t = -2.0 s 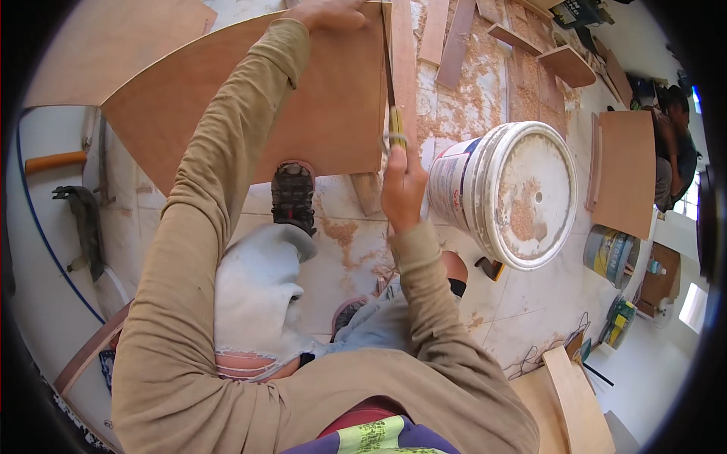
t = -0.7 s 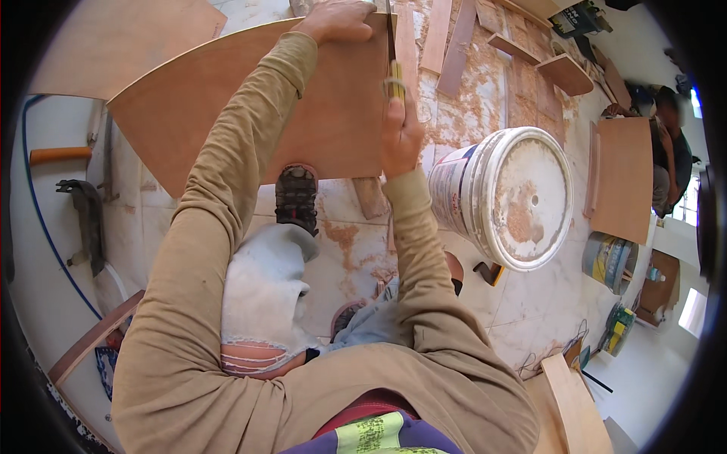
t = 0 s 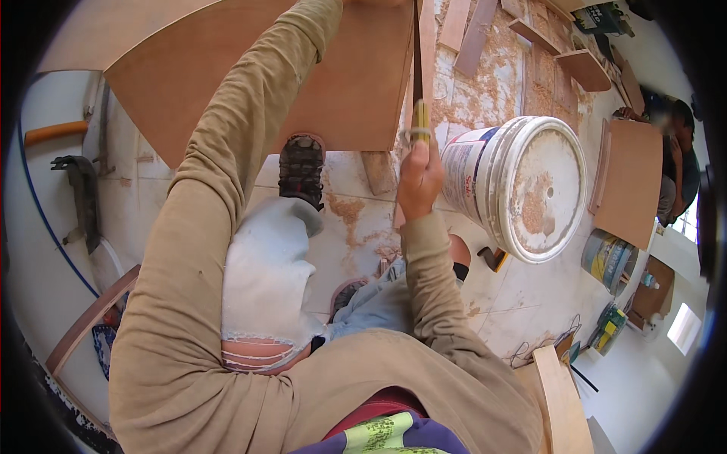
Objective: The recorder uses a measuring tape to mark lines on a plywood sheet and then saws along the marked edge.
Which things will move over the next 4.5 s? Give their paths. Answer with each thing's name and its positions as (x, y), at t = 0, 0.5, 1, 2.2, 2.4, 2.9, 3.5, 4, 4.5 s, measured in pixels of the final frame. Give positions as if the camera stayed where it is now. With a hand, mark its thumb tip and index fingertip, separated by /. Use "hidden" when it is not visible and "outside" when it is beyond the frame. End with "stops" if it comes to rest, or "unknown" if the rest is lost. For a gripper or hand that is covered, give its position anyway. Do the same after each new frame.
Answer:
hand saw with yellow handle: (419, 93) (419, 90) (419, 84) (423, 27) outside (422, 40) (421, 103) (416, 84) (419, 62)
left hand: outside outside outside outside outside (385, 2)/outside (390, 4)/outside stops
right hand: (423, 115)/(422, 94) (422, 118)/(420, 97) (420, 122)/(420, 100) (423, 70)/(420, 54) (418, 39)/(418, 25) (437, 42)/(423, 28) (427, 128)/(421, 112) (419, 123)/(410, 108) (426, 102)/(411, 91)

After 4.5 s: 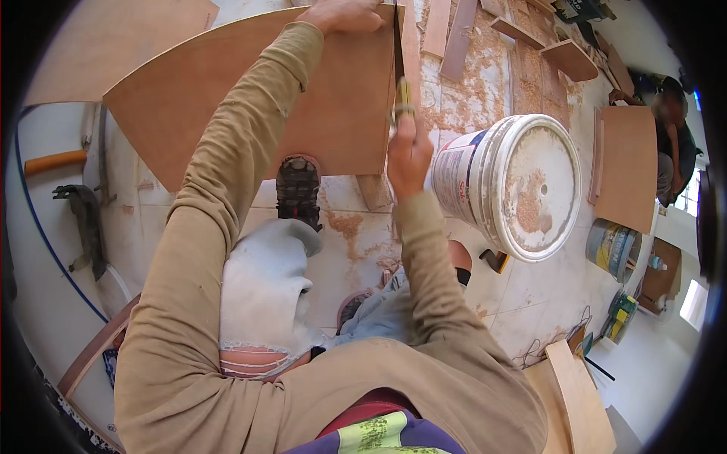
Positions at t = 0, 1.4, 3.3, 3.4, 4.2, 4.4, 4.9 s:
hand saw with yellow handle: (401, 75) (400, 82) (403, 33) (402, 17) (401, 110) (401, 65) (402, 42)
right hand: (410, 114)/(396, 104) (402, 115)/(400, 94) (405, 97)/(401, 98) (404, 72)/(400, 75) (406, 150)/(399, 146) (408, 91)/(401, 90) (405, 82)/(402, 81)

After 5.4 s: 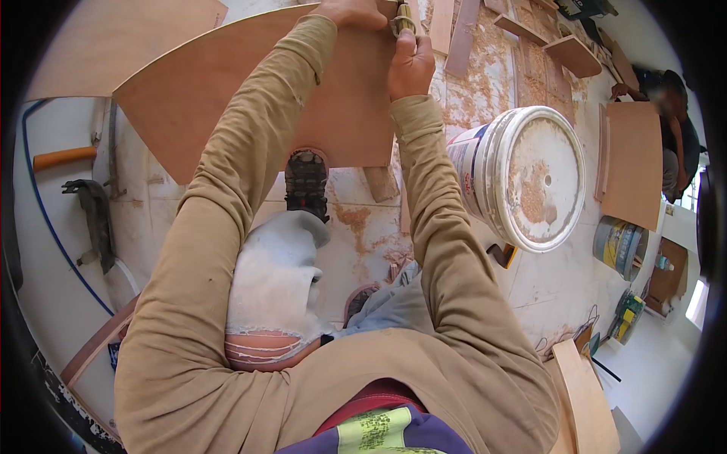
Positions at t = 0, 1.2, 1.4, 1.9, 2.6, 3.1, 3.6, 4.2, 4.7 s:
hand saw with yellow handle: (403, 12) (408, 132) (393, 20) (390, 19) (396, 30) (397, 41) (401, 69) (406, 139) (406, 129)
left hand: (379, 27)/(375, 9) (363, 24)/(364, 5) (368, 25)/(366, 8) (365, 26)/(361, 4) (366, 26)/(363, 6) (366, 19)/outside (364, 24)/(369, 3) (367, 3)/outside (368, 31)/(363, 8)
right hand: (407, 44)/(407, 52) (415, 164)/(409, 157) (396, 54)/(397, 50) (396, 46)/(396, 48) (402, 80)/(399, 83) (404, 84)/(400, 83) (407, 109)/(405, 100) (412, 156)/(403, 150) (415, 154)/(406, 147)

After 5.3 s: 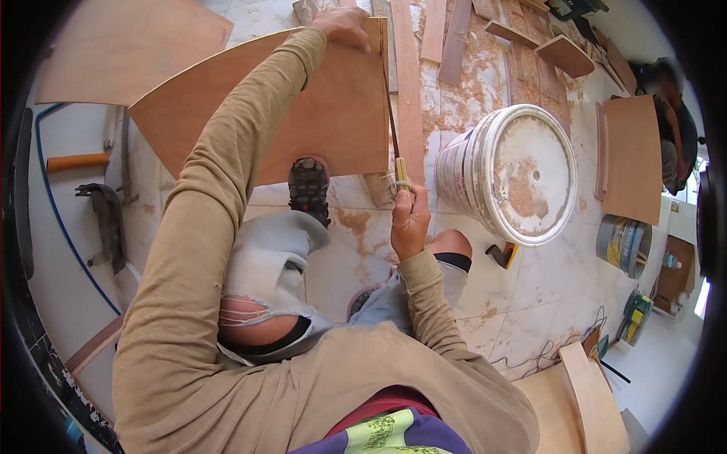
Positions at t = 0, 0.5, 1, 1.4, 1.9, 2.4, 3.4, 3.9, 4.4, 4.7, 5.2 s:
hand saw with yellow handle: (398, 148) (398, 143) (396, 126) (398, 146) (399, 149) (396, 126) (393, 116) (392, 96) (382, 54) (401, 152) (391, 118)
left hand: (363, 48)/(361, 18) (364, 46)/(364, 19) (362, 43)/(365, 20) (361, 44)/(363, 22) (357, 40)/(361, 19) (366, 48)/(365, 24) (366, 45)/(366, 19) (366, 48)/(365, 21) (361, 42)/(361, 17) (360, 41)/(360, 20) (344, 38)/(346, 13)
right hand: (405, 180)/(404, 171) (405, 170)/(403, 161) (401, 159)/(396, 156) (405, 176)/(400, 170) (400, 174)/(400, 162) (403, 154)/(397, 145) (402, 137)/(397, 133) (399, 118)/(395, 117) (383, 72)/(387, 73) (411, 188)/(405, 183) (402, 139)/(395, 140)

